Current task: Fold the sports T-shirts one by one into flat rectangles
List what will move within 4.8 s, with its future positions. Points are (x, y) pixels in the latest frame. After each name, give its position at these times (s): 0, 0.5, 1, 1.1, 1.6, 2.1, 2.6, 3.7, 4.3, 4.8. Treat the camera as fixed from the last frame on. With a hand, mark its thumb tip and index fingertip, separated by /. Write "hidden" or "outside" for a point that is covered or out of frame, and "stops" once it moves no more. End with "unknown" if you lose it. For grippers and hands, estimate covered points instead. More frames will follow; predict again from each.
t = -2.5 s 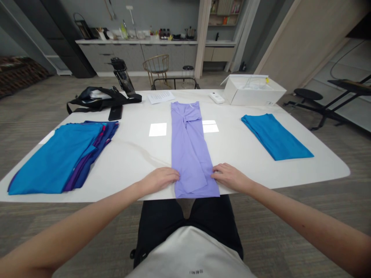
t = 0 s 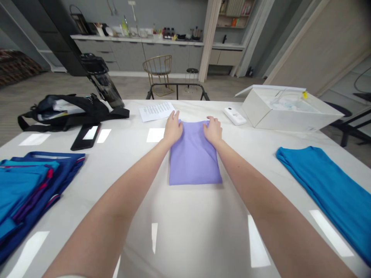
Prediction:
lavender T-shirt: (194, 153) (194, 151) (194, 151) (194, 151) (195, 160) (196, 248) (193, 247) (191, 224) (191, 219) (191, 217)
left hand: (181, 123)/(180, 112) (189, 130)/(187, 124) (194, 165)/(195, 154) (199, 182)/(200, 166) (174, 186)/(180, 183) outside outside (166, 176)/(163, 169) (167, 164)/(171, 160) (171, 165)/(171, 158)
right hand: (205, 123)/(207, 117) (199, 128)/(200, 123) (204, 149)/(202, 140) (202, 160)/(198, 150) (213, 188)/(208, 180) outside (220, 192)/(219, 188) (212, 171)/(213, 174) (220, 168)/(218, 169) (214, 170)/(214, 171)

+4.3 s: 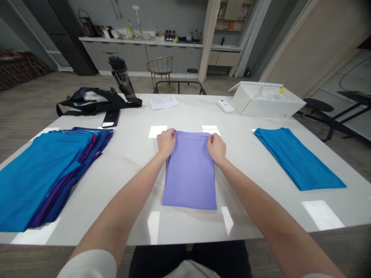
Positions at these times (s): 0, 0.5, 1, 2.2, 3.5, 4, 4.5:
lavender T-shirt: (190, 168) (190, 169) (191, 166) (191, 164) (192, 168) (193, 180) (192, 177)
left hand: (174, 134)/(176, 132) (176, 136)/(175, 133) (178, 130)/(179, 125) (182, 165)/(180, 152) (169, 210)/(177, 202) (172, 225)/(177, 223) (173, 149)/(165, 141)
right hand: (210, 137)/(209, 139) (206, 139)/(207, 142) (211, 135)/(212, 138) (199, 154)/(201, 144) (222, 205)/(216, 195) (223, 219)/(221, 222) (208, 147)/(212, 146)

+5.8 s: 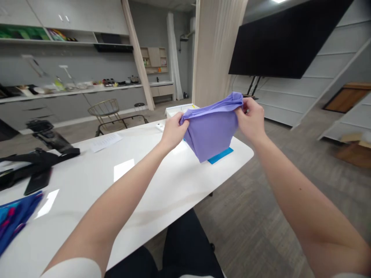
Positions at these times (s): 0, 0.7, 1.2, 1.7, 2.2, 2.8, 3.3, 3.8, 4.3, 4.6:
lavender T-shirt: (212, 130) (219, 145) (209, 149) (207, 146) stops
bright blue T-shirt with white logos: (3, 214) (3, 214) (3, 214) (3, 214) (3, 214) (3, 214) outside outside outside (80, 186)
left hand: (186, 120)/(189, 121) (200, 130)/(199, 132) (194, 138)/(195, 134) (212, 154)/(213, 147) (174, 166)/(175, 166) (33, 222)/(42, 217) outside outside (22, 191)/(26, 196) (120, 155)/(122, 158)
right hand: (236, 105)/(234, 106) (222, 118)/(222, 120) (199, 133)/(199, 130) (213, 143)/(211, 139) (185, 160)/(185, 161) (66, 208)/(68, 210) outside outside (45, 172)/(46, 175) (129, 145)/(130, 146)

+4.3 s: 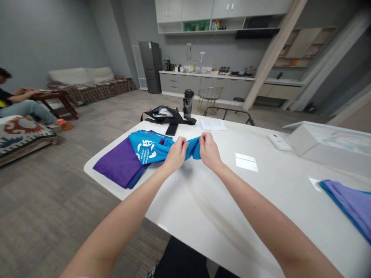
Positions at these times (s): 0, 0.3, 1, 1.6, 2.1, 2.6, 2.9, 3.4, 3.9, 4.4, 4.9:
bright blue T-shirt with white logos: (164, 148) (226, 169) (251, 185) (247, 178) (251, 181) (241, 174) (239, 175) (247, 174) (246, 179) (247, 171) (240, 167)
left hand: (187, 142)/(186, 146) (266, 163)/(263, 167) (214, 175)/(216, 172) (209, 167)/(206, 153) (216, 170)/(214, 169) unknown
right hand: (202, 137)/(200, 139) (290, 161)/(285, 161) (239, 186)/(239, 178) (264, 154)/(260, 158) (246, 177)/(246, 172) (264, 155)/(262, 154) (247, 161)/(254, 161) (290, 177)/(289, 176) (291, 173)/(287, 171) (259, 156)/(260, 157) (251, 144)/(253, 140)

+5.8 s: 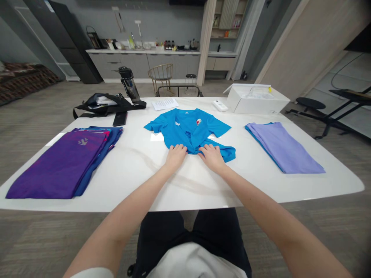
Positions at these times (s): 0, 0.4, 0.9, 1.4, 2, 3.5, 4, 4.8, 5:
bright blue T-shirt with white logos: (188, 133) (190, 138) (191, 138) (192, 139) (193, 148) (196, 154) (195, 155) stops
left hand: (186, 152)/(186, 152) (168, 146)/(168, 149) (184, 172)/(186, 169) (183, 156)/(184, 157) (195, 189)/(194, 183) (164, 189)/(168, 182) (142, 195)/(149, 196) (158, 202)/(162, 201) (165, 195)/(166, 193)
right hand: (199, 153)/(199, 151) (219, 143)/(219, 140) (217, 171)/(213, 164) unknown

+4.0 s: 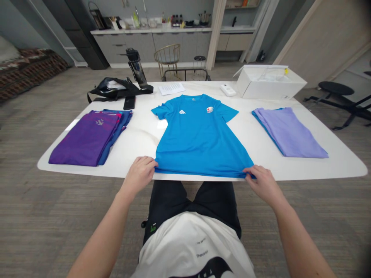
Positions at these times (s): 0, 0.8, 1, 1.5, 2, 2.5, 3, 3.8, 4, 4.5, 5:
bright blue T-shirt with white logos: (198, 135) (198, 138) (197, 137) (198, 139) (197, 144) (197, 142) (197, 139) (196, 128) stops
left hand: (152, 166)/(157, 167) (165, 172)/(168, 172) (171, 168)/(172, 167) (171, 139)/(172, 138) (165, 110)/(164, 110) (158, 107)/(155, 106) (174, 99)/(172, 99) (167, 100)/(164, 98) (161, 103)/(158, 103) (164, 99)/(163, 96) (187, 128)/(185, 120)
right hand: (246, 173)/(243, 172) (241, 173)/(240, 172) (232, 167)/(231, 167) (226, 141)/(227, 143) (227, 111)/(227, 110) (233, 106)/(234, 105) (210, 98)/(213, 97) (221, 99)/(224, 101) (226, 103)/(229, 103) (225, 101)/(228, 100) (208, 123)/(211, 117)

